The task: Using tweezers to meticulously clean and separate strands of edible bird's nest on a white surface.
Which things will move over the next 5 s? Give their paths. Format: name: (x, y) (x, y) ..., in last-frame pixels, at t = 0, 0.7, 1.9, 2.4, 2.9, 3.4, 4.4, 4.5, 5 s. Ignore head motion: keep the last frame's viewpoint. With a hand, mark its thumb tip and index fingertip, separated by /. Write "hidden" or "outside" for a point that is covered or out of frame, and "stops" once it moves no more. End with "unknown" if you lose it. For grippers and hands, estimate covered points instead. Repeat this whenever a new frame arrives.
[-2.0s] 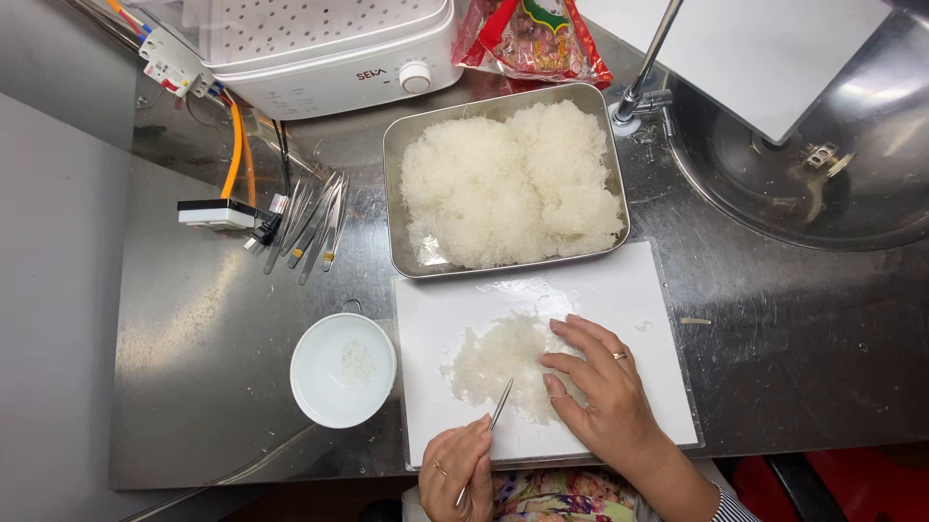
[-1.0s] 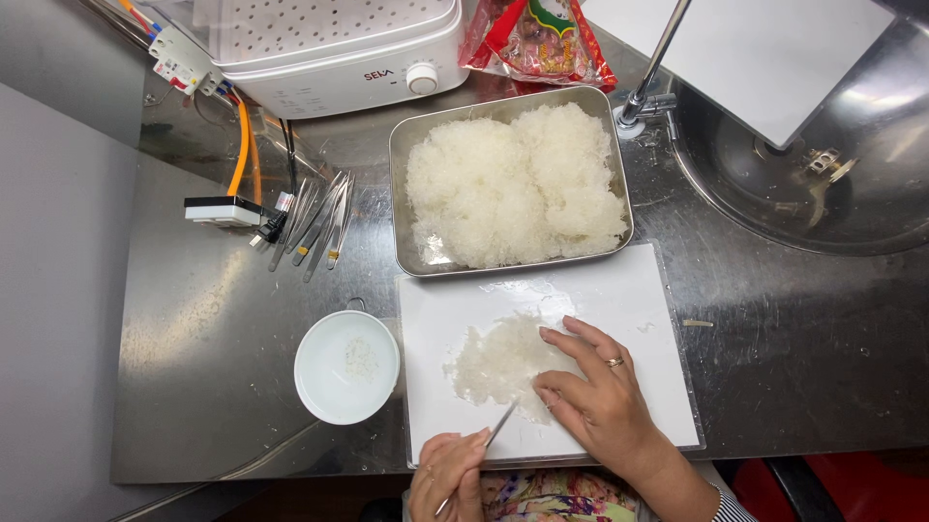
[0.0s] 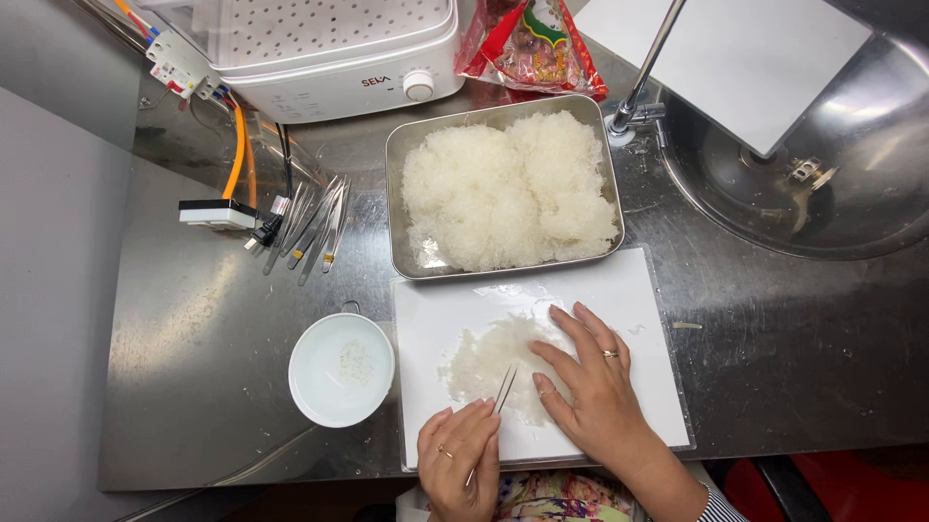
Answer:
left hand: (490, 434)/(500, 421) (490, 438)/(498, 421) (485, 436)/(493, 419) (488, 421)/(496, 407) stops

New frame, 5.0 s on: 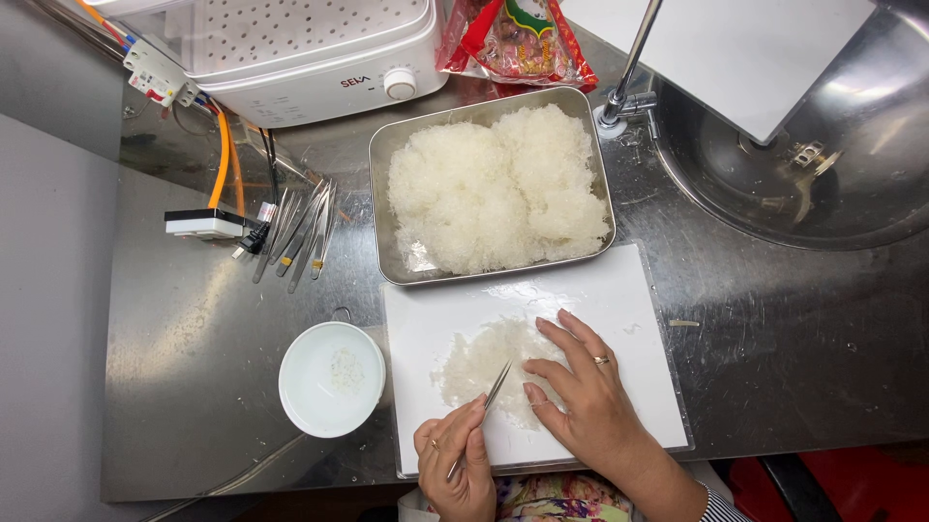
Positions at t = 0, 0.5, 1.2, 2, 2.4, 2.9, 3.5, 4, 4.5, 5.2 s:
metal tweezers: (488, 402) (488, 402) (506, 421) (509, 421) (510, 421) (403, 435) (404, 448) (442, 409) (475, 426) (452, 417)
left hand: (474, 426)/(485, 411) (473, 429)/(484, 412) (489, 458)/(500, 440) (492, 458)/(501, 437) (490, 458)/(501, 439) (379, 488)/(390, 456) (404, 482)/(399, 462) (439, 436)/(446, 419) (464, 455)/(475, 442) (446, 440)/(453, 425)
right hand: (528, 384)/(527, 370) (527, 384)/(526, 368) (532, 389)/(525, 374) (538, 382)/(530, 382) (540, 382)/(530, 384) (540, 383)/(531, 385) (520, 398)/(508, 355) (525, 387)/(516, 360) (527, 387)/(516, 356) (542, 378)/(529, 359)

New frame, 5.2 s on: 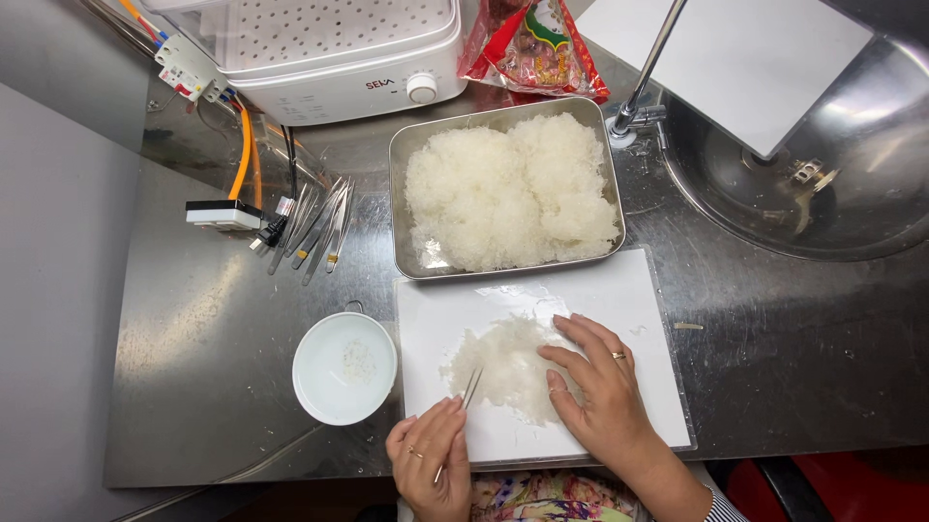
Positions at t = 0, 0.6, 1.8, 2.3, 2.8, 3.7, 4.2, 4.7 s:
metal tweezers: (464, 406) (507, 417) (464, 416) (496, 421) (506, 414) stops
left hand: (459, 429)/(465, 414) (504, 454)/(512, 436) (457, 446)/(464, 430) (483, 457)/(492, 441) (495, 445)/(503, 429) (494, 444)/(502, 429) (483, 449)/(497, 435) (492, 442)/(500, 428)
right hand: (552, 373)/(540, 353) (547, 373)/(541, 351) (562, 383)/(541, 371) (548, 375)/(548, 373) (548, 373)/(548, 373) (548, 373)/(548, 373) (530, 397)/(535, 368) (543, 380)/(549, 382)

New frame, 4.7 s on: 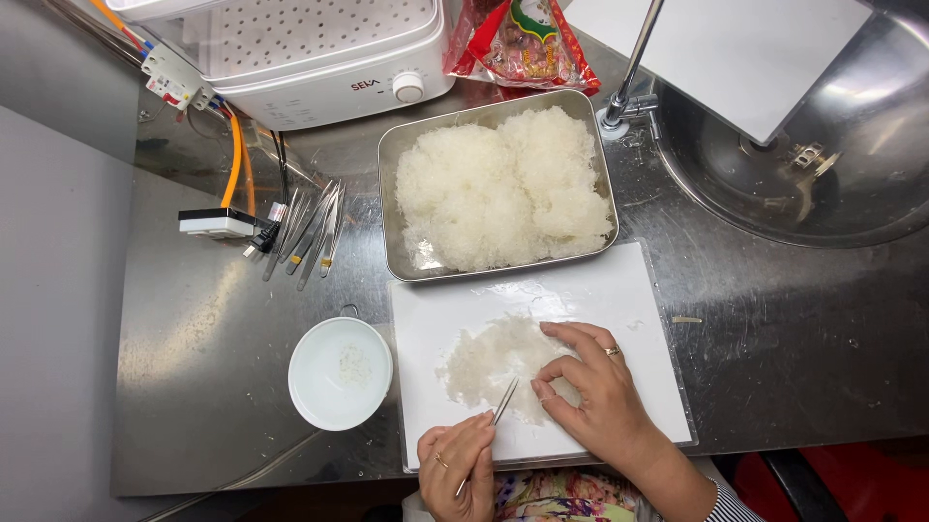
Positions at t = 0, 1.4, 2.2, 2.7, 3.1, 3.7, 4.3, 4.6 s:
metal tweezers: (496, 416) (385, 431) (494, 447) (514, 424) (503, 418) (502, 400) (510, 392) (509, 390)
left hand: (485, 444)/(493, 430) (371, 478)/(375, 459) (490, 489)/(494, 468) (515, 453)/(519, 437) (495, 453)/(504, 435) (494, 432)/(499, 415) (504, 423)/(509, 407) (501, 424)/(508, 407)
right hand: (536, 380)/(542, 382) (524, 401)/(533, 369) (541, 373)/(536, 349) (574, 379)/(570, 349) (543, 375)/(537, 341) (541, 365)/(534, 343) stops

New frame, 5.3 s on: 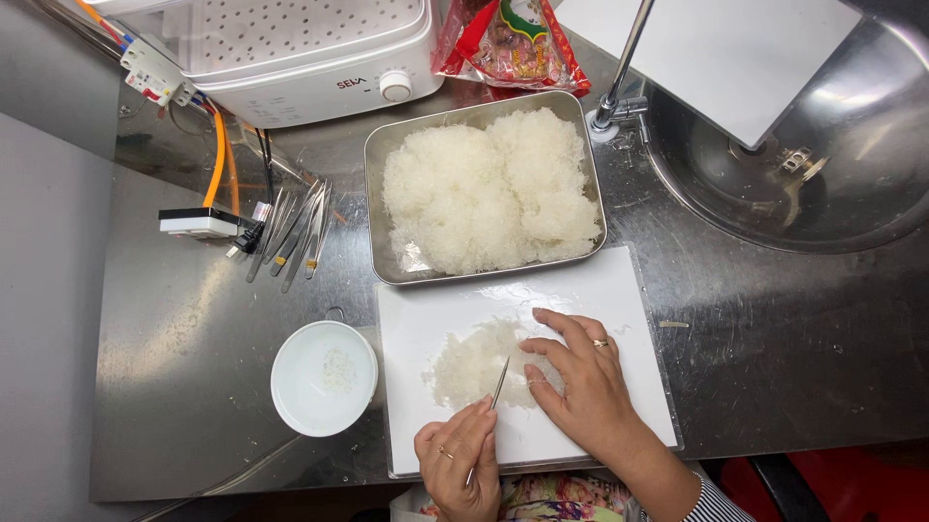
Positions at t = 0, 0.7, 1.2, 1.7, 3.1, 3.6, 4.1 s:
metal tweezers: (495, 397) (495, 399) (501, 408) (502, 413) (439, 430) (457, 446) (551, 433)
left hand: (487, 431)/(495, 415) (488, 431)/(494, 413) (490, 447)/(498, 429) (487, 453)/(497, 436) (430, 460)/(436, 444) (442, 481)/(453, 461) (552, 469)/(558, 462)
right hand: (530, 368)/(523, 347) (530, 368)/(522, 348) (520, 378)/(514, 351) (532, 366)/(528, 366) (533, 391)/(501, 382) (537, 370)/(521, 353) (578, 407)/(573, 357)

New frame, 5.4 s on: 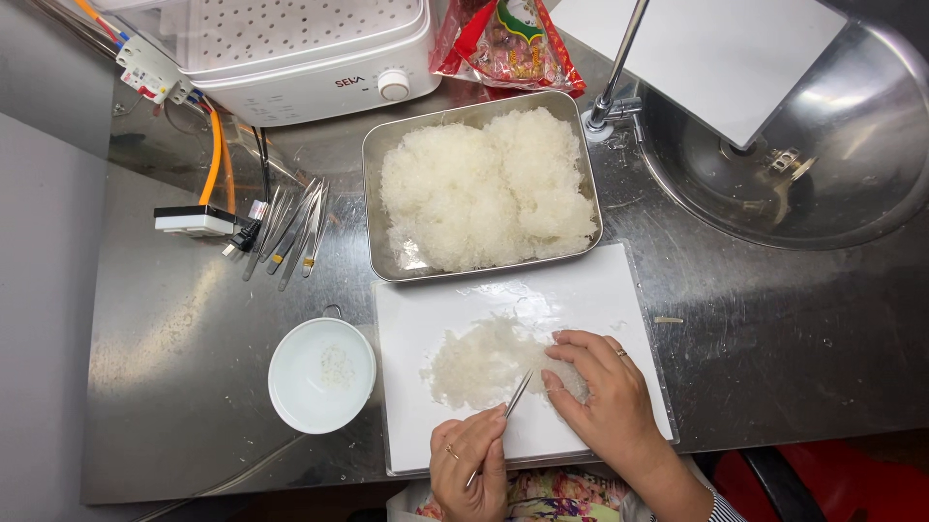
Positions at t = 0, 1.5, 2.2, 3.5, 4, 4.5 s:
right hand: (546, 374)/(548, 351) (545, 379)/(547, 352) (542, 383)/(539, 376) (546, 385)/(548, 381) (545, 381)/(547, 380) (539, 387)/(547, 362)

